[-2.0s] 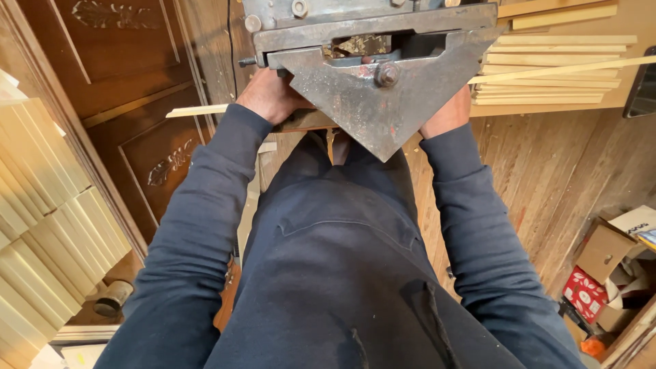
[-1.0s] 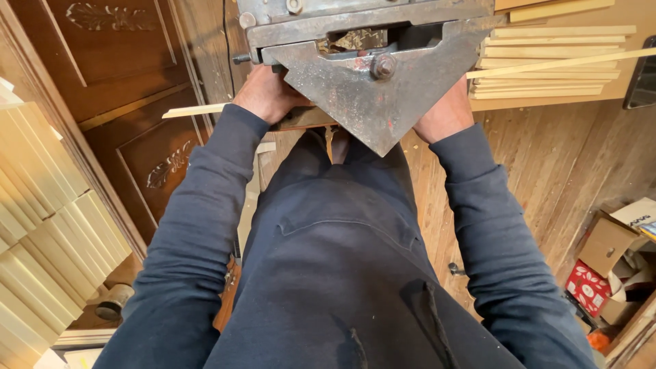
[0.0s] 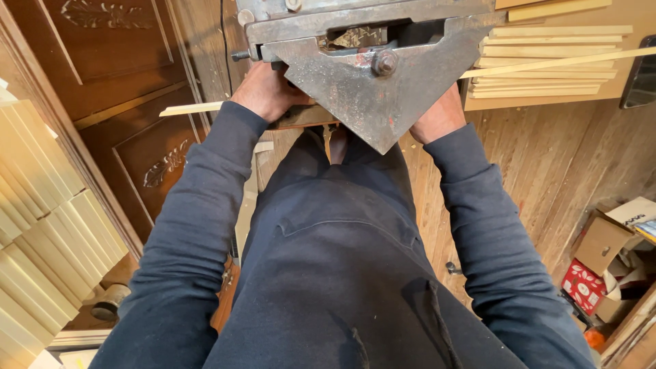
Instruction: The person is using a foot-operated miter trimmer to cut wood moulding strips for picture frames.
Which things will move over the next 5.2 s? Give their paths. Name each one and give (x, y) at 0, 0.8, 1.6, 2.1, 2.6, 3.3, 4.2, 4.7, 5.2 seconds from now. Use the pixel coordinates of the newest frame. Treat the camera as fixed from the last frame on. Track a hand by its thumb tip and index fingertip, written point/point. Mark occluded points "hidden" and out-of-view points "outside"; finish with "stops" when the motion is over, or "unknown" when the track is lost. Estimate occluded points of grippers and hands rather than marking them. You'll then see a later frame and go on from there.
long wood moulding strip: (486, 71) (488, 67) (473, 63) (471, 64) (475, 64) stops
left hand: (311, 100)/(305, 64) (312, 95)/(308, 78) (308, 94)/(305, 78) (312, 95)/(309, 80) (313, 94)/(313, 81) (317, 93)/(314, 78) (316, 96)/(302, 73) (316, 93)/(301, 53) (316, 92)/(316, 76)
right hand: (391, 92)/(393, 74) (390, 91)/(394, 60) (395, 95)/(396, 69) (393, 95)/(393, 73) (403, 89)/(397, 73) stops

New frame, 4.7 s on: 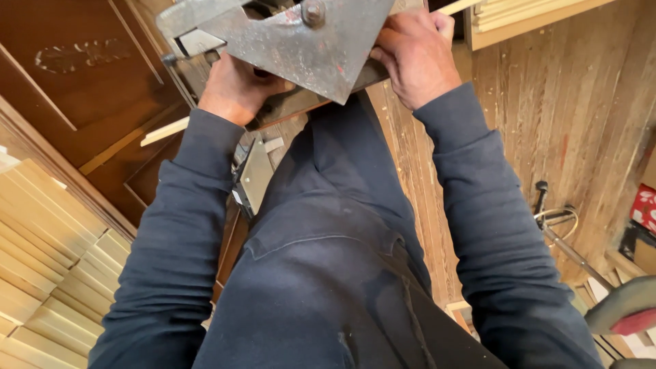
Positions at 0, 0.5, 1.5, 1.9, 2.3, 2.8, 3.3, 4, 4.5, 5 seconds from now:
long wood moulding strip: (456, 7) (458, 8) (453, 17) (460, 15) outside (455, 29) (481, 17) (485, 15) (462, 19) (475, 18)
short mitered wood strip: (176, 127) (183, 124) (186, 124) (182, 123) (176, 110) (191, 126) (191, 126) (195, 132) (199, 128) (202, 128)
left hand: (291, 86)/(267, 48) (291, 85)/(288, 69) (293, 89)/(285, 74) (293, 90)/(285, 74) (289, 80)/(280, 69) (294, 84)/(287, 70) (289, 94)/(283, 79) (292, 100)/(287, 90) stops
right hand: (379, 55)/(377, 48) (383, 55)/(376, 47) (386, 63)/(373, 48) (380, 68)/(373, 46) (386, 56)/(382, 31) (388, 67)/(380, 36) (384, 54)/(370, 34) (419, 61)/(425, 47) (335, 111)/(337, 90) (336, 106)/(332, 81)

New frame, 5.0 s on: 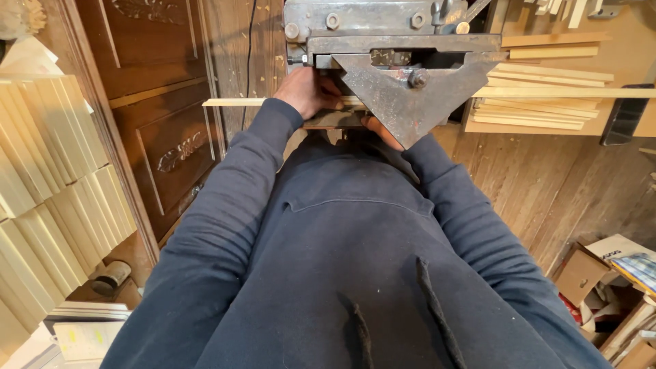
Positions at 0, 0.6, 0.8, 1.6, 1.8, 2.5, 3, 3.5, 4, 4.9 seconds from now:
long wood moulding strip: (490, 92) (480, 90) (482, 92) (430, 118) (402, 118) (385, 132) (386, 132) (391, 127) (479, 96) (496, 78)
short mitered wood strip: (252, 101) (251, 103) (253, 101) (278, 99) (273, 96) (266, 107) (265, 106) (272, 101) (216, 101) (224, 96)
left hand: (339, 106)/(336, 93) (336, 105)/(335, 93) (339, 105)/(334, 87) (152, 122)/(141, 105) (183, 126)/(171, 103) (201, 111)/(193, 100) (202, 110)/(196, 98) (190, 112)/(178, 99) (275, 97)/(278, 90) (302, 96)/(304, 87)
right hand: (366, 122)/(368, 101) (339, 128)/(350, 96) (334, 125)/(347, 84) (335, 137)/(338, 92) (329, 138)/(331, 92) (324, 146)/(326, 101) (326, 148)/(329, 101) (326, 146)/(331, 98) (318, 139)/(328, 92) (305, 130)/(315, 94)

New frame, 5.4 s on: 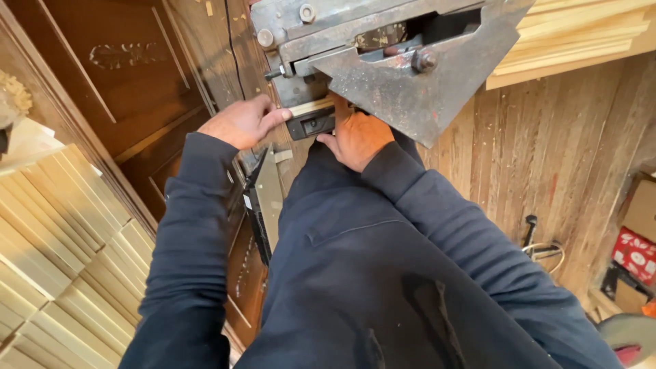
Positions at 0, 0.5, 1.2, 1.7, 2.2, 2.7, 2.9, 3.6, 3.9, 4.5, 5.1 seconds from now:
long wood moulding strip: (538, 31) (511, 41) (493, 31) (482, 32) (469, 38) (472, 38) (451, 33) (522, 25) (558, 21) stops
short mitered wood strip: (295, 111) (297, 99) (293, 103) (287, 105) (285, 107) (288, 105) (291, 93) (240, 121) (221, 173) (341, 195) (502, 162)
short mitered wood strip: hidden hidden hidden hidden hidden hidden hidden (242, 123) (222, 175) (348, 205) (501, 163)
left hand: (289, 110)/(265, 115) (290, 104)/(269, 111) (288, 101)/(269, 113) (281, 108)/(262, 120) (282, 109)/(260, 121) (283, 108)/(261, 120) (285, 106)/(264, 119) (223, 139)/(214, 153) (209, 183)/(242, 208) (306, 215)/(306, 212) (470, 201)/(459, 190)
right hand: (320, 134)/(339, 84) (310, 124)/(341, 76) (317, 121)/(343, 72) (320, 122)/(344, 78) (320, 123)/(342, 81) (322, 124)/(346, 79) (322, 122)/(346, 80) (330, 112)/(346, 75) (332, 114)/(347, 88) (396, 173)/(395, 174) (462, 180)/(452, 162)

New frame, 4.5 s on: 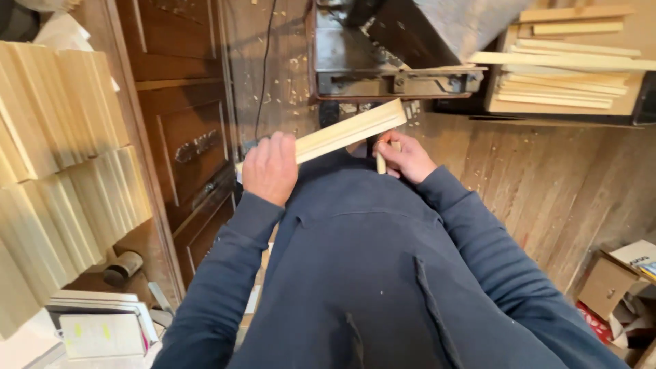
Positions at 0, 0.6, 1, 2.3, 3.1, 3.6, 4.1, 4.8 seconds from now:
long wood moulding strip: (554, 60) (554, 60) (554, 60) (609, 67) (621, 77) (608, 70) (592, 75) (606, 72)
short mitered wood strip: (326, 139) (473, 143) (466, 122) (496, 143) (508, 79) (503, 78) (486, 80) (497, 75)
short mitered wood strip: (330, 148) (473, 146) (559, 131) (600, 98) hidden hidden hidden hidden
left hand: (289, 150)/(290, 145) (439, 170)/(432, 162) (435, 151)/(440, 139) (462, 148)/(467, 139) (459, 92)/(467, 70) (460, 90)/(461, 80) (448, 93)/(446, 81) (461, 87)/(455, 74)
right hand: (380, 146)/(379, 149) (436, 157)/(431, 139) (559, 127)/(543, 128) (537, 74)/(544, 57) (529, 84)/(525, 78) (502, 81)/(492, 78) (487, 82)/(485, 80) (491, 78)/(486, 77)

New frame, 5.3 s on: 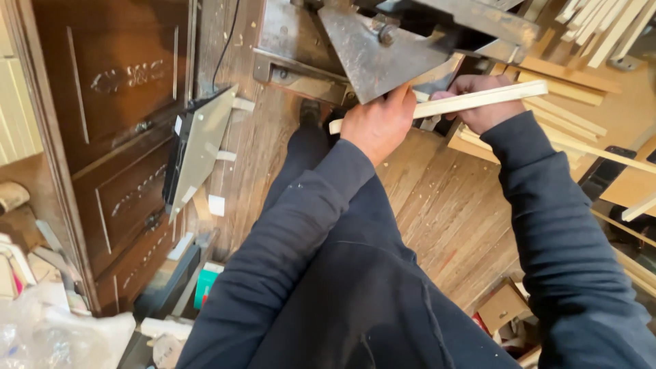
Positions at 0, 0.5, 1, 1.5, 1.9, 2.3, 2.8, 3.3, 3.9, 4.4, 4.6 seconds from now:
long wood moulding strip: (548, 133) (572, 144) (572, 182) (491, 220) (457, 210) (440, 204) (434, 198) (434, 207) (437, 106) (431, 101) (431, 99)
short mitered wood strip: (446, 105) (445, 166) (405, 252) (326, 160) (260, 119) (256, 109) (257, 112) (269, 115) outside (220, 28) (246, 54)
left hand: (400, 111)/(401, 104) (403, 148)/(417, 126) (385, 220)/(396, 213) (303, 165)/(289, 163) (268, 153)/(252, 141) (256, 143)/(241, 132) (254, 139)/(245, 128) (250, 136)/(245, 128) (199, 32)/(195, 26) (202, 59)/(198, 19) (228, 66)/(235, 42)
right hand: (434, 99)/(447, 106) (455, 119)/(464, 113) (467, 164)/(478, 148) (394, 189)/(403, 175) (355, 179)/(366, 165) (339, 171)/(350, 157) (336, 168)/(347, 154) (328, 172)/(340, 156) (424, 104)/(436, 100) (421, 100)/(423, 76) (417, 100)/(422, 79)

